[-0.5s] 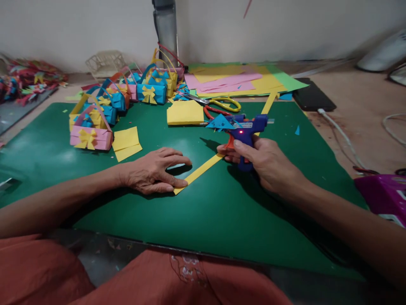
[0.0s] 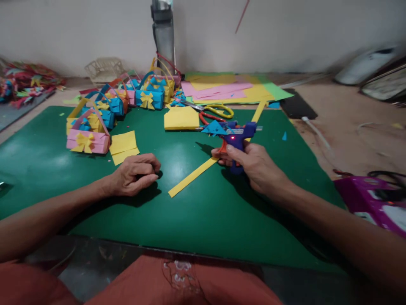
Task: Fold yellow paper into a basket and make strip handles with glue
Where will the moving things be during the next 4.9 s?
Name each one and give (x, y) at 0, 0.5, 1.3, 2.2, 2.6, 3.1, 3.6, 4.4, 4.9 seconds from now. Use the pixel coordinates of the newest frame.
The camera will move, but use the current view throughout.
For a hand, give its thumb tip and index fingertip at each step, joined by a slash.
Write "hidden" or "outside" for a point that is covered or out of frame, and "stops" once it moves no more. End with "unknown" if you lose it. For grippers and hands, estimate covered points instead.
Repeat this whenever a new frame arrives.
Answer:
blue hot glue gun: (233, 137) (280, 109) (276, 117) (310, 126) stops
yellow paper strip: (197, 172) (197, 172) (197, 172) (202, 159) (232, 164) (224, 172) (248, 153) (312, 119) (233, 167)
left hand: (156, 178)/(150, 186) (191, 166)/(177, 176) (195, 155)/(195, 158) (218, 162)/(211, 169) (272, 156)/(251, 171) (262, 162)/(246, 175) (267, 165)/(248, 175) (232, 157)/(219, 171) (280, 155)/(253, 173)
right hand: (220, 146)/(217, 147) (280, 123)/(283, 99) (268, 136)/(266, 129) (240, 146)/(241, 149) (256, 139)/(247, 158) (331, 87)/(306, 113) (266, 123)/(265, 142) (338, 78)/(329, 99) (262, 127)/(265, 149)

